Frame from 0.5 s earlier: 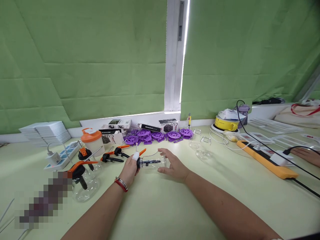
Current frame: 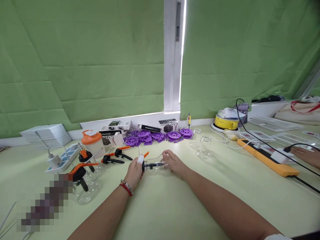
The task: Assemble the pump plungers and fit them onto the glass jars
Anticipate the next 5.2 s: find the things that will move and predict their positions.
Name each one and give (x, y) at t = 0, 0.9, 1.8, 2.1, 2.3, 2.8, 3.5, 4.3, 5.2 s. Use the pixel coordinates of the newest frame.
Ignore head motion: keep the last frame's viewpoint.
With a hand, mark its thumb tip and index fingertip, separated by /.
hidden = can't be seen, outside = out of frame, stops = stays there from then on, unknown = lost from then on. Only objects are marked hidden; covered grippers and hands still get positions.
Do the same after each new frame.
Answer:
left hand: (143, 154)/(144, 164) (139, 153)/(141, 162) (139, 154)/(141, 163) (138, 152)/(140, 162) (137, 153)/(140, 163) stops
right hand: (163, 153)/(163, 156) (166, 152)/(161, 159) (166, 152)/(164, 167) (163, 160)/(160, 148) (164, 158)/(159, 153) (163, 161)/(160, 149) (163, 163)/(160, 149) (165, 155)/(159, 154) (163, 162)/(159, 149)

